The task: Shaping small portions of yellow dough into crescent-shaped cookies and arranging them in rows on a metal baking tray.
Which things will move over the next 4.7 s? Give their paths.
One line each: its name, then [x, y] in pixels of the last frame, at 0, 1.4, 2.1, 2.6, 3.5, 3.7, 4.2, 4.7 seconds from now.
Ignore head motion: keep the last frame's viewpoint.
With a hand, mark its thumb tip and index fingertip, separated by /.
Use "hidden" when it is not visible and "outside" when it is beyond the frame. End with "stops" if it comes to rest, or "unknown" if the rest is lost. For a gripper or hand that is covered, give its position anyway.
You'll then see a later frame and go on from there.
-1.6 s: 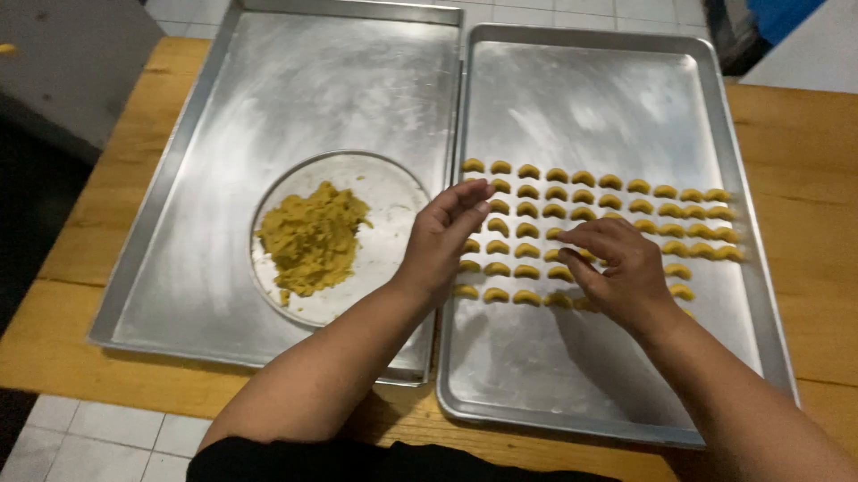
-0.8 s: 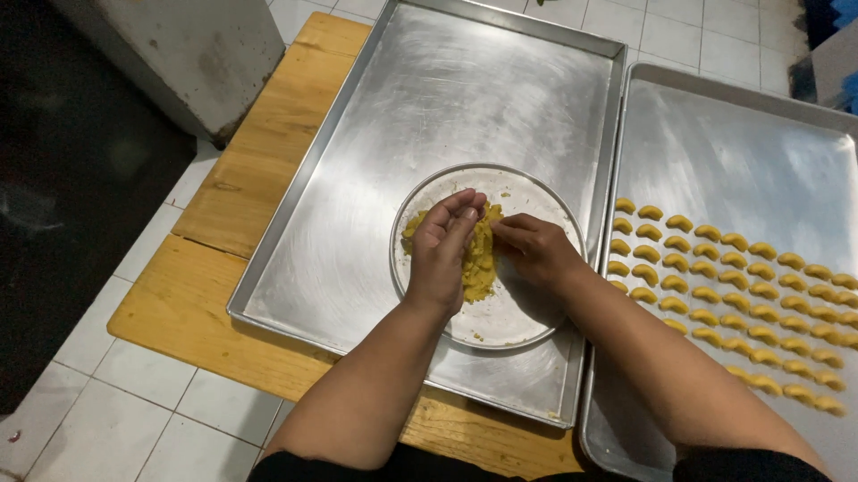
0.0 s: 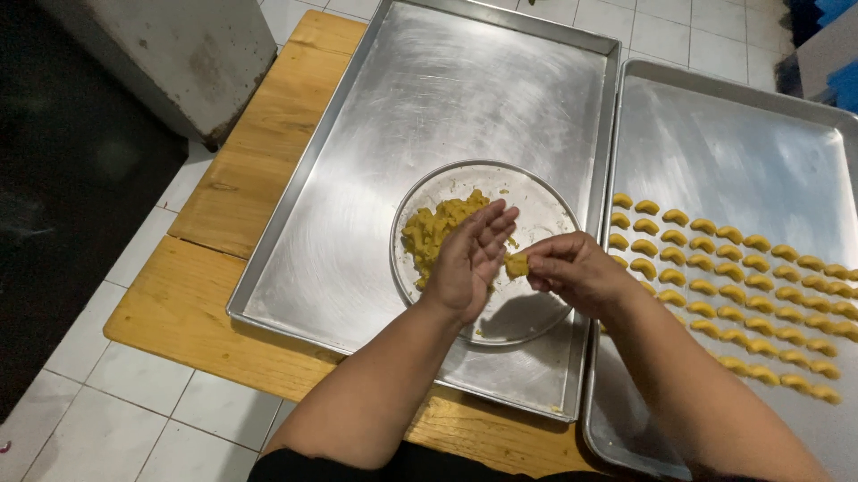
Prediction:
small yellow dough piece: [517, 265] hidden hidden [511, 301] hidden hidden hidden [526, 291]
left hand: [478, 216]/[501, 200] [464, 223]/[578, 239] [462, 227]/[536, 219] [448, 222]/[547, 222] [475, 311]/[542, 218] [468, 255]/[526, 225] [466, 256]/[527, 221] [456, 243]/[561, 246]
right hand: [531, 263]/[522, 256] [507, 289]/[551, 191] [452, 395]/[467, 274] [547, 288]/[533, 191] [502, 332]/[542, 220] [537, 279]/[587, 191] [531, 275]/[584, 189] [542, 267]/[600, 176]

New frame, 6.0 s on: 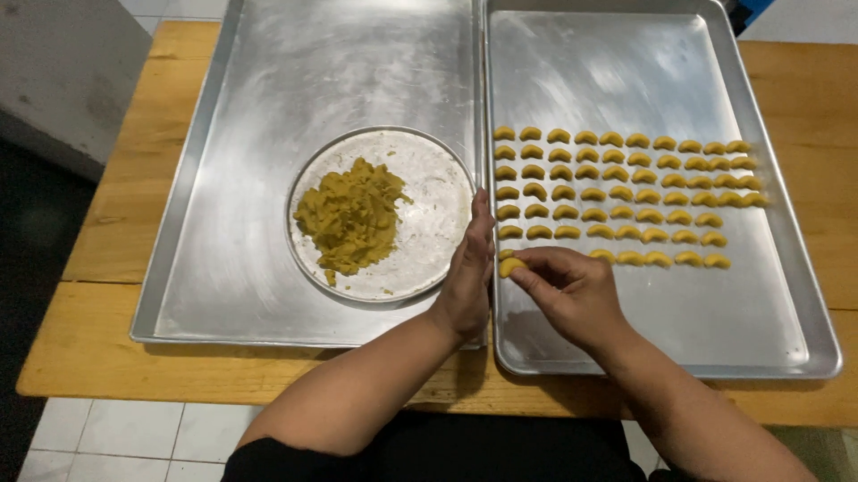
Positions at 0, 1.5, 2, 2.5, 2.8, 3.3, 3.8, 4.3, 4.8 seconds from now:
small yellow dough piece: [511, 266] [754, 216] stops
small yellow dough piece: hidden hidden hidden hidden hidden hidden hidden [411, 188] [377, 227]
left hand: [472, 225]/[481, 184] [764, 229]/[745, 210] [763, 227]/[740, 208] [755, 211]/[728, 194] [663, 183]/[653, 155] [361, 167]/[353, 148] [352, 170]/[346, 153] [353, 168]/[356, 152] [314, 179]/[393, 164]
right hand: [512, 267]/[512, 253] [766, 217]/[769, 209] [768, 227]/[774, 211] [772, 207]/[769, 196] [685, 206]/[663, 201] [441, 210]/[427, 191] [399, 193]/[396, 181] [422, 178]/[414, 186] [379, 221]/[395, 156]

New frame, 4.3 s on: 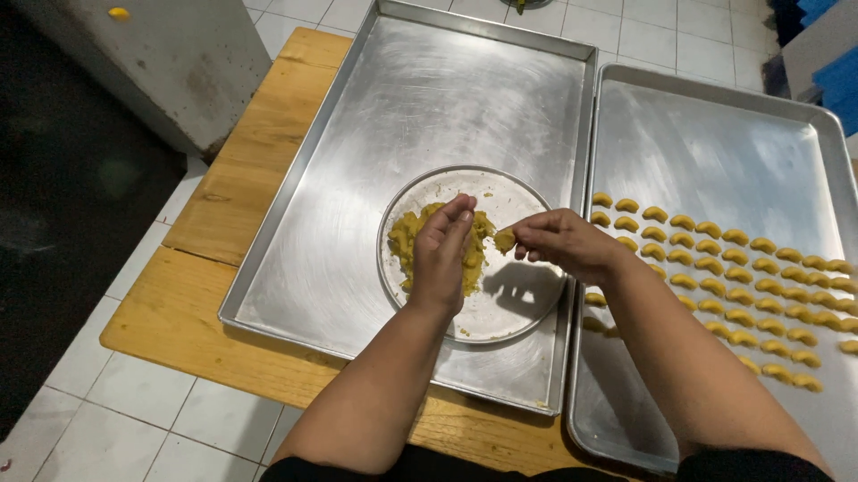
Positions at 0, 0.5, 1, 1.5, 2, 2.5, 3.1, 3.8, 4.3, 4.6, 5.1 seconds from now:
small yellow dough piece: [504, 240] [480, 278] [483, 279] [486, 280] [489, 280] [442, 255] [454, 264] [468, 275] hidden hidden hidden
left hand: [469, 215]/[467, 198] [430, 218]/[510, 221] [453, 221]/[513, 238] [442, 224]/[547, 223] [426, 233]/[503, 231] [373, 209]/[447, 182] [393, 210]/[468, 190] [416, 220]/[486, 196] [403, 233]/[475, 215] [433, 241]/[491, 220] [440, 244]/[500, 216]
right hand: [520, 233]/[507, 238] [486, 274]/[509, 211] [481, 257]/[516, 168] [475, 279]/[509, 173] [597, 215]/[538, 156] [491, 246]/[485, 233] [498, 251]/[488, 250] [464, 281]/[480, 270] [469, 325]/[466, 218] [431, 396]/[431, 269] [459, 379]/[471, 269]

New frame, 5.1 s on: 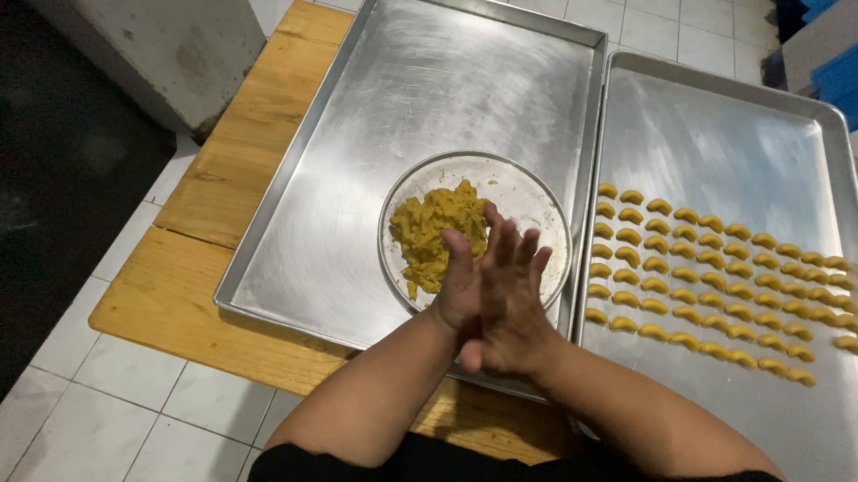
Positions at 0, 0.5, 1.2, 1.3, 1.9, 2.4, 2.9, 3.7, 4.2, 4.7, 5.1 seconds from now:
small yellow dough piece: hidden hidden hidden hidden hidden [498, 276] [533, 299] [775, 362] [855, 336] [816, 333] [817, 333]
left hand: [447, 230]/[509, 202] [476, 283]/[522, 187] [455, 247]/[511, 209] [472, 284]/[526, 194] [450, 233]/[516, 205] [425, 218]/[524, 212] [469, 246]/[530, 214] [801, 338]/[756, 277] outside/[849, 337] [835, 350]/[831, 337] [831, 349]/[827, 337]
right hand: [466, 369]/[482, 257] [483, 320]/[515, 214] [514, 269]/[577, 173] [492, 302]/[545, 188] [459, 352]/[494, 238] [543, 241]/[558, 175] [536, 310]/[541, 292] [780, 368]/[796, 355] outside [832, 343]/[835, 334] [831, 348]/[842, 331]

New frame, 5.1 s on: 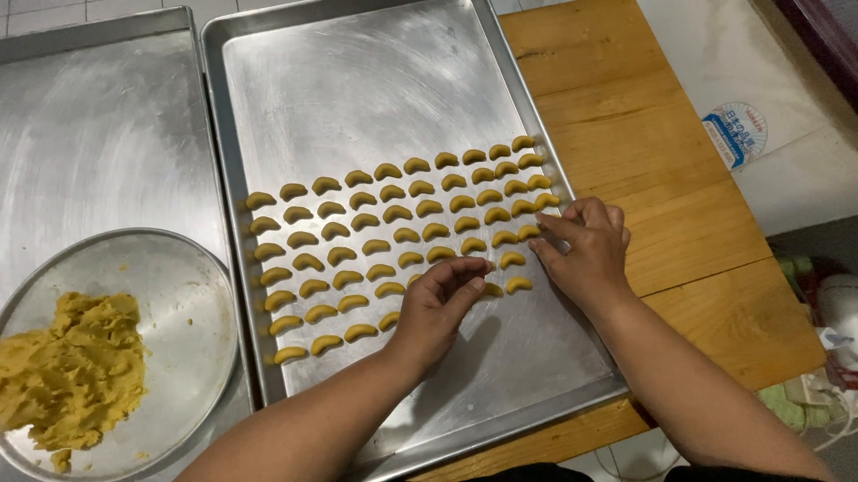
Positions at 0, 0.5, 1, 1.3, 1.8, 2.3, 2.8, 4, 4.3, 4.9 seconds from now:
small yellow dough piece: hidden hidden hidden hidden hidden hidden hidden [96, 398] [58, 410] outside
left hand: [482, 282]/[486, 264] [483, 283]/[486, 265] [484, 281]/[485, 263] [474, 275]/[478, 257] [212, 320]/[216, 291] outside outside [38, 356]/[145, 323] [87, 341]/[170, 309] outside
right hand: [540, 245]/[542, 224] [558, 236]/[548, 226] [541, 240]/[532, 227] [529, 240]/[540, 228] [330, 325]/[314, 307] [136, 340]/[109, 315] [149, 314]/[139, 298] [84, 412]/[77, 389] [73, 417]/[46, 427] [147, 322]/[141, 308]

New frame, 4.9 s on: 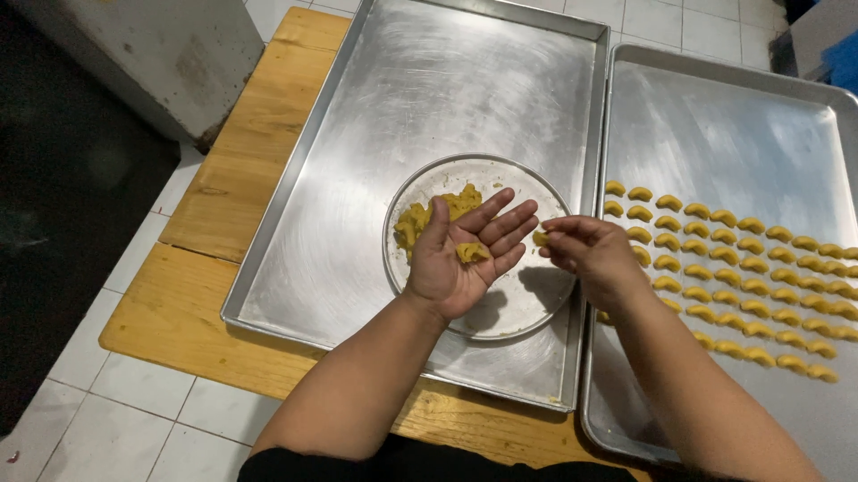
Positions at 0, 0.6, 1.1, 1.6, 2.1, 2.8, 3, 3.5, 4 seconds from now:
left hand: [430, 195]/[511, 191] [453, 205]/[551, 214] [471, 210]/[545, 206] [493, 255]/[564, 225] [495, 218]/[571, 212] [499, 216]/[575, 210] [493, 329]/[550, 212] [514, 207]/[602, 210] [493, 199]/[578, 187]
right hand: [550, 236]/[545, 224] [483, 310]/[486, 186] [511, 346]/[535, 210] [488, 375]/[507, 257] [488, 368]/[510, 255] [546, 266]/[595, 181] [511, 316]/[556, 206] [511, 309]/[546, 201] [524, 303]/[549, 198]

